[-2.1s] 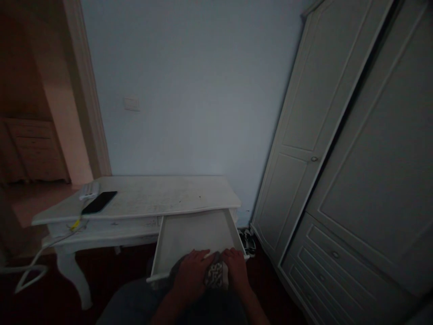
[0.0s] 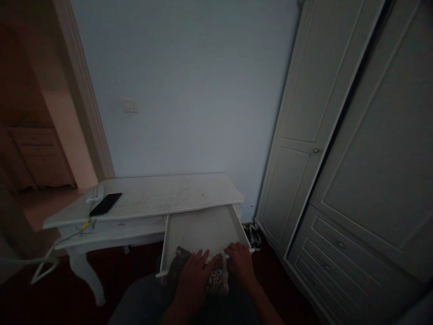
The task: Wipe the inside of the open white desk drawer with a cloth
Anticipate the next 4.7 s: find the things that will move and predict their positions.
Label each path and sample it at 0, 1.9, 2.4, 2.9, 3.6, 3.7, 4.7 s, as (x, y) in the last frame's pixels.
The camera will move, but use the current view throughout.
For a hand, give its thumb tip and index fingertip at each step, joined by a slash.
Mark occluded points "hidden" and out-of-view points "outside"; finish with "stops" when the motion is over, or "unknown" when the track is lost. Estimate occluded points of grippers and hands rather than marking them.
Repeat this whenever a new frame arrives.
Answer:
gray patterned cloth: (208, 274) (217, 262) (205, 266) (198, 267) (195, 270) (198, 270) (233, 244)
left hand: (196, 285)/(214, 258) (198, 282)/(193, 241) unknown
right hand: (226, 260)/(223, 254) (226, 276)/(223, 263) (205, 278)/(197, 256) (205, 276)/(200, 255) (194, 279)/(195, 260) (200, 278)/(200, 258) (240, 239)/(239, 229)

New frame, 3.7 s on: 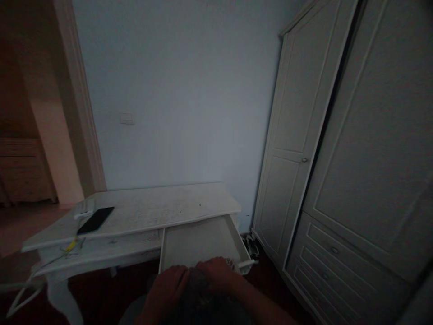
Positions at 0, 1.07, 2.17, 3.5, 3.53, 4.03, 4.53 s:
gray patterned cloth: (198, 287) (232, 256) (234, 241) (227, 232) (228, 232) (247, 249) (211, 260)
left hand: (187, 272)/(189, 274) (192, 279)/(185, 284) (192, 286)/(186, 282) (187, 290)/(185, 285) (187, 290)/(185, 285) (181, 295)/(179, 289) (203, 267)/(201, 248)
right hand: (200, 296)/(199, 274) (240, 250)/(238, 240) (240, 247)/(242, 244) (233, 233)/(236, 231) (235, 237)/(237, 235) (249, 249)/(246, 241) unknown

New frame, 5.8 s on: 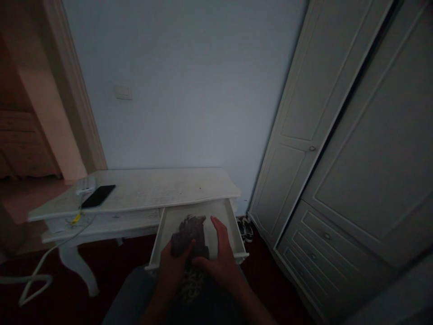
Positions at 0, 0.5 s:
gray patterned cloth: (190, 246) (194, 262)
left hand: (194, 238)/(187, 238) (185, 238)/(189, 241)
right hand: (194, 259)/(211, 218) (190, 274)/(200, 235)

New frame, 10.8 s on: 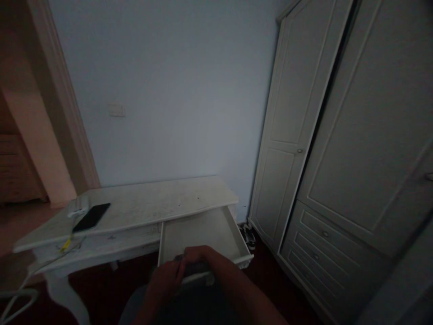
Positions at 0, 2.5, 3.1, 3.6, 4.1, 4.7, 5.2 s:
gray patterned cloth: (193, 267) (168, 259) (181, 266) (169, 252) (170, 239) (171, 240) (169, 230)
right hand: (180, 267)/(186, 266) (183, 225)/(166, 233) (191, 227)/(190, 225) (211, 258)/(211, 251) (211, 258)/(212, 262) stops

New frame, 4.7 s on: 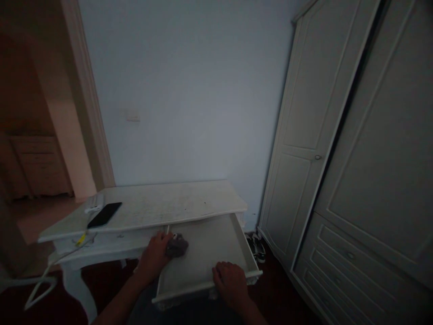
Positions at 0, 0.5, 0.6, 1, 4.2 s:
gray patterned cloth: (175, 246) (175, 234) (175, 238) (175, 247) hidden
left hand: (168, 252)/(173, 238) (170, 240)/(172, 227) unknown

